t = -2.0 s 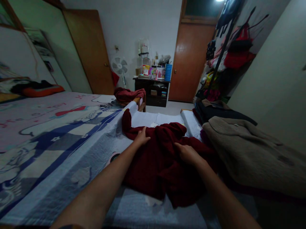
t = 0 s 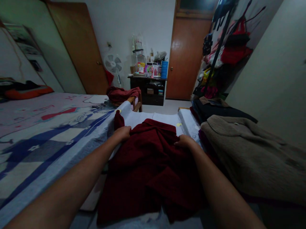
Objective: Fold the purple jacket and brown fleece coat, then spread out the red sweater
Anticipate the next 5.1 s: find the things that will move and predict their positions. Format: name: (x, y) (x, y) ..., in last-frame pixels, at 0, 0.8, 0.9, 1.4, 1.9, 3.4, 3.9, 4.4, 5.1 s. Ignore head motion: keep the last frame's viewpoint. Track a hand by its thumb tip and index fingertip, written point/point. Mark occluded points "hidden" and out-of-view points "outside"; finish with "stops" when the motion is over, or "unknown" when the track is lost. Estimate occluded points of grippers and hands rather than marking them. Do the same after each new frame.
dark red sweater: (152, 167) (153, 147) (153, 146) (154, 152) (153, 156) (148, 149) (149, 149) (149, 150) (152, 150)
left hand: (132, 136)/(131, 133) (135, 107)/(136, 103) (139, 108)/(137, 99) (146, 128)/(146, 126) (131, 131)/(126, 125) (156, 181)/(160, 183) (153, 206)/(162, 173) (133, 193)/(148, 173) (135, 203)/(148, 184)
right hand: (175, 143)/(179, 142) (178, 110)/(178, 110) (174, 111)/(178, 108) (169, 127)/(171, 123) (180, 128)/(185, 124) unknown

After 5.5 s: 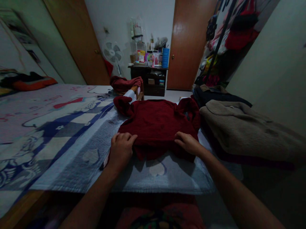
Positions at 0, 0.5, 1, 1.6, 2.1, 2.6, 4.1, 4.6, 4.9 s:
left hand: (131, 145)/(139, 138) (152, 169)/(159, 158) (152, 159)/(158, 156) (154, 159)/(158, 160) (145, 164)/(153, 145) (139, 158)/(145, 151) (147, 151)/(151, 149) (151, 168)/(152, 169) (156, 178)/(157, 177)
right hand: (178, 139)/(176, 139) (191, 125)/(189, 124) unknown

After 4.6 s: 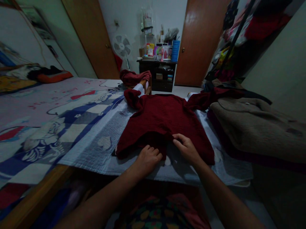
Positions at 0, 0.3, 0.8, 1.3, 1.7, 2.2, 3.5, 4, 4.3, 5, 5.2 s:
dark red sweater: (164, 121) (164, 123) (164, 123) (165, 123) (164, 126) (164, 128) stops
left hand: (159, 158)/(159, 159) (162, 167)/(164, 167) (134, 150)/(137, 137) (118, 152)/(119, 145) (110, 156)/(120, 146) (109, 159)/(117, 151) (161, 164)/(163, 164) (160, 163)/(163, 164) (158, 166)/(163, 166) (160, 149)/(163, 146) (159, 152)/(160, 142)
right hand: (173, 141)/(170, 140) (171, 158)/(166, 158) (198, 157)/(194, 146) (215, 157)/(209, 149) (220, 162)/(209, 156) (218, 165)/(210, 161) (214, 157)/(213, 151) (214, 158)/(210, 148) (215, 162)/(210, 155) (163, 151)/(160, 141) (167, 151)/(165, 140)

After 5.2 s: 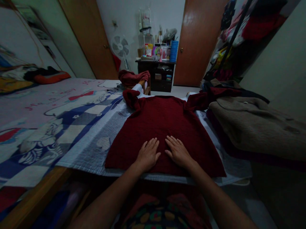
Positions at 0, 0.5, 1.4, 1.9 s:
left hand: (159, 153)/(159, 142) (165, 153)/(163, 141) (159, 157)/(158, 146) (152, 149)/(153, 145)
right hand: (166, 151)/(165, 140) (170, 144)/(171, 135) (184, 141)/(187, 136) (191, 134)/(188, 133)

